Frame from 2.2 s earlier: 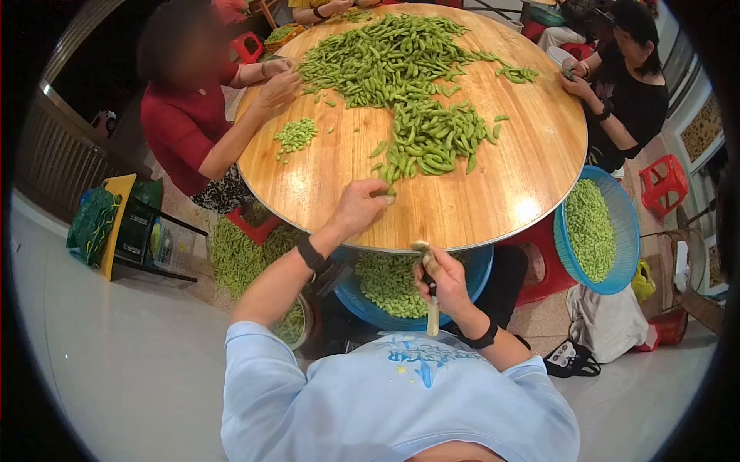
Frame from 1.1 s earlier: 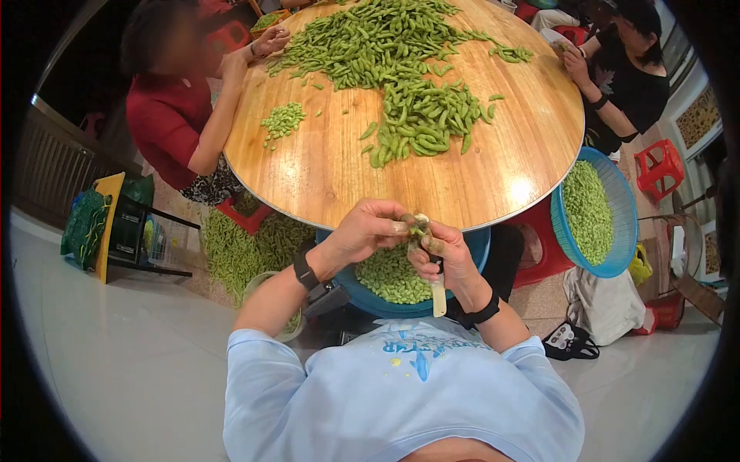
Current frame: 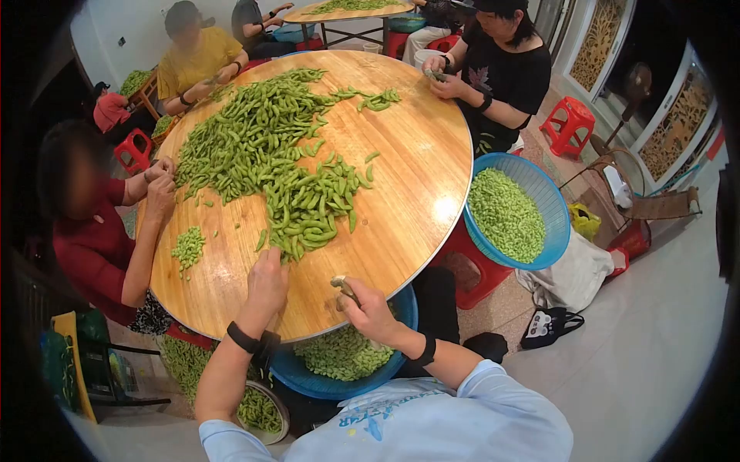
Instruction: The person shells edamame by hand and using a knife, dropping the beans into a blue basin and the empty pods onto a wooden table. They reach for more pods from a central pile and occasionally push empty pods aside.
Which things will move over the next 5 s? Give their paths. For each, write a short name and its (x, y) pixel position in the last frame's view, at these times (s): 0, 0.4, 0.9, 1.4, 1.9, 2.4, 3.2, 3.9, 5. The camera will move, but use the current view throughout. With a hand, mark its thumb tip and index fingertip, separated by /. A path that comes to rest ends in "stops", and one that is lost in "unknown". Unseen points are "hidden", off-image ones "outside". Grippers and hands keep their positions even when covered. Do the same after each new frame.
small knife with cream handle: (353, 300) (357, 321) (349, 349) (348, 355) (352, 359) (351, 349) (338, 331) (362, 334) (346, 338)
green edamame pod: (281, 256) (265, 271) (307, 311) (309, 317) (309, 318) (316, 317) (325, 339) hidden hidden
green edamame pod: hidden hidden (287, 273) (287, 273) (287, 273) (287, 273) (287, 273) (288, 270) (315, 291)
left hand: (285, 268)/(278, 259) (265, 280)/(264, 272) (303, 317)/(307, 308) (299, 319)/(307, 311) (308, 329)/(303, 316) (312, 322)/(319, 320) (321, 348)/(325, 339) (283, 281)/(280, 272) (303, 303)/(307, 301)
right hand: (342, 297)/(337, 280) (342, 298)/(332, 286) (330, 314)/(311, 303) (329, 319)/(312, 313) (330, 318)/(316, 317) (329, 324)/(317, 312) (338, 335)/(332, 320) (343, 308)/(330, 302) (324, 304)/(308, 297)

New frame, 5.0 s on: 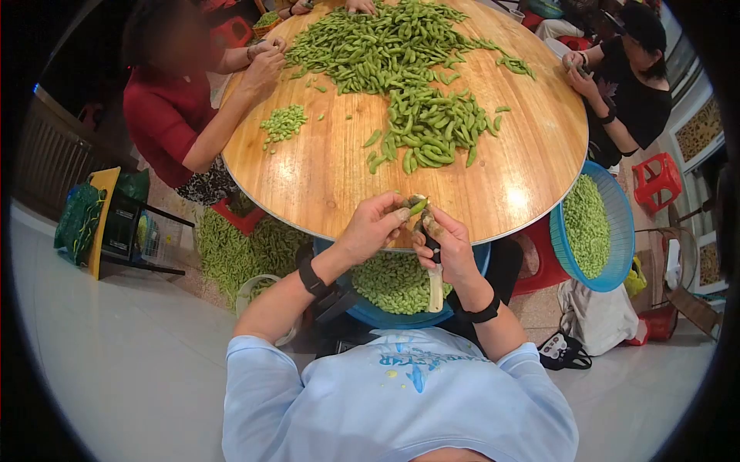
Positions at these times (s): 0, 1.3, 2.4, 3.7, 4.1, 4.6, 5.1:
small knife with cream handle: (435, 263) (429, 292) (440, 311) (436, 288) (433, 292) (444, 297) (431, 301)
green edamame pod: (417, 207) (424, 231) (417, 270) hidden hidden hidden hidden
green edamame pod: hidden (386, 197) (386, 197) (411, 236) (411, 240) (415, 241) (406, 241)
left hand: (407, 212)/(410, 212) (409, 229)/(416, 239) (406, 286)/(406, 264) (411, 247)/(408, 246) (411, 252)/(406, 252) (410, 252)/(406, 249) (405, 246)/(402, 244)
right hand: (430, 220)/(414, 208) (429, 244)/(416, 229) (430, 278)/(415, 261) (428, 252)/(410, 235) (424, 254)/(406, 239) (436, 250)/(418, 242) (425, 251)/(411, 245)

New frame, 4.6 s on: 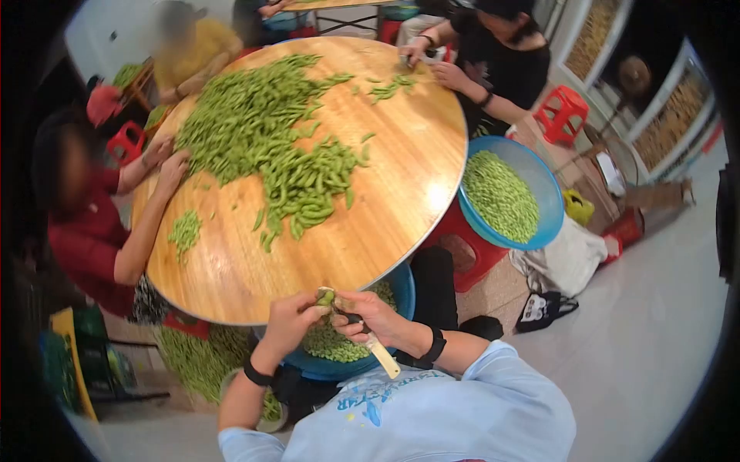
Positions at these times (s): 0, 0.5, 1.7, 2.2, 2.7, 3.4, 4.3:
small knife with cream handle: (369, 337) (359, 345) (344, 308) (343, 315) (344, 318) (368, 351) (346, 325)
green edamame pod: (326, 298) (317, 302) (324, 320) (325, 318) (304, 335) hidden hidden
green edamame pod: hidden hidden (260, 248) (260, 248) (260, 248) (269, 238) (310, 285)
left hand: (323, 311)/(319, 309) (313, 308)/(310, 307) (312, 328)/(321, 317) (317, 330)/(323, 318) (287, 342)/(299, 333) (265, 246)/(263, 240) (306, 292)/(306, 287)
right hand: (340, 301)/(324, 300) (332, 306)/(319, 305) (334, 313)/(327, 301) (333, 320)/(327, 305) (336, 327)/(329, 319) (343, 322)/(330, 324) (326, 296)/(310, 286)

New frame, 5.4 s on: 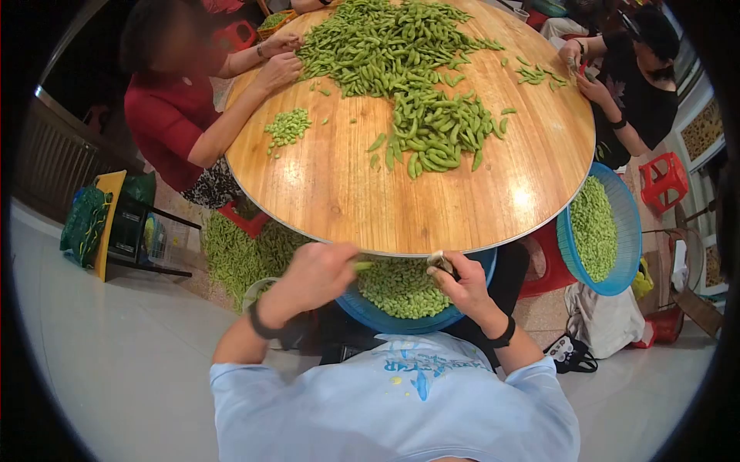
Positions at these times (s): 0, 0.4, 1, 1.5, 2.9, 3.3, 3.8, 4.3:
small knife with cream handle: (447, 269) (448, 274) (442, 276) (439, 283) (445, 253) (436, 260) (427, 277) (447, 283)
green edamame pod: (377, 142) (378, 140) (427, 218) (424, 227) (428, 236) (423, 256) (379, 284) hidden
left hand: (355, 263)/(350, 260) (369, 145)/(366, 141) (415, 224)/(421, 219) (411, 232)/(417, 228) (414, 250)/(420, 240) (416, 262)/(422, 253) (365, 289)/(365, 284) (369, 162)/(367, 157)
right hand: (432, 273)/(432, 261) (446, 237)/(433, 225) (441, 236)/(427, 216) (438, 241)/(423, 224) (428, 246)/(440, 221) (430, 258)/(433, 234) (420, 282)/(417, 268) (431, 269)/(423, 253)

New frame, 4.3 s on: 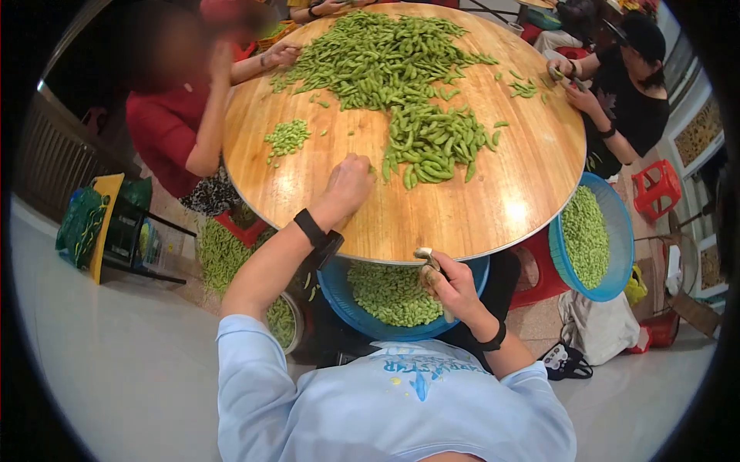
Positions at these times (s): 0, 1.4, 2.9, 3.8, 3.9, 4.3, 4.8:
small knife with cream handle: (442, 289) (425, 257) (450, 260) (452, 257) (453, 257) (455, 258) (450, 263)
short green edamame pod: (372, 171) (413, 248) hidden hidden hidden hidden hidden
left hand: (366, 172)/(364, 168) (409, 245)/(414, 245) (305, 258)/(311, 250) (256, 259)/(253, 256) (275, 236)/(272, 234) (395, 174)/(401, 169) (355, 190)/(355, 184)
right hand: (425, 275)/(418, 259) (421, 258)/(419, 238) (441, 233)/(436, 227) (440, 235)/(436, 226) (440, 234)/(436, 225) (443, 235)/(441, 226) (448, 241)/(439, 228)

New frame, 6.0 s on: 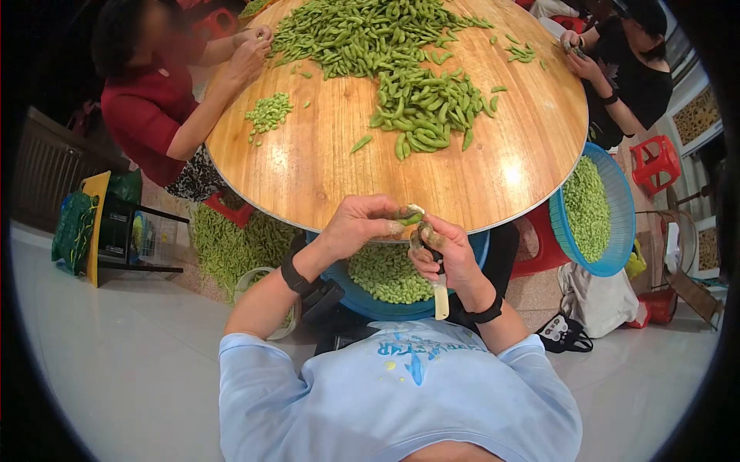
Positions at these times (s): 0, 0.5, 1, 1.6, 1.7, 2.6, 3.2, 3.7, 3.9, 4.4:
small knife with cream handle: (438, 271) (440, 292) (438, 290) (430, 280) (429, 278) (433, 273) (430, 281) (431, 285) (427, 286) (428, 277)
green edamame pod: (409, 219) (415, 246) (412, 232) (404, 226) (402, 226) (408, 250) (404, 258) (411, 260) (405, 255) (393, 252)
left hand: (396, 226)/(404, 215) (399, 245)/(408, 239) (398, 245)/(407, 232) (406, 230)/(409, 226) (406, 230)/(409, 218) (408, 245)/(409, 246) (405, 261)/(406, 249) (408, 256)/(409, 248) (406, 249)/(407, 241) (394, 258)/(399, 243)
right hand: (428, 231)/(411, 217) (435, 250)/(408, 244) (427, 238)/(418, 236) (423, 233)/(408, 220) (423, 233)/(408, 222) (423, 248)/(418, 238) (423, 254)/(419, 252) (426, 254)/(421, 254) (423, 253)/(421, 253) (412, 252)/(415, 253)

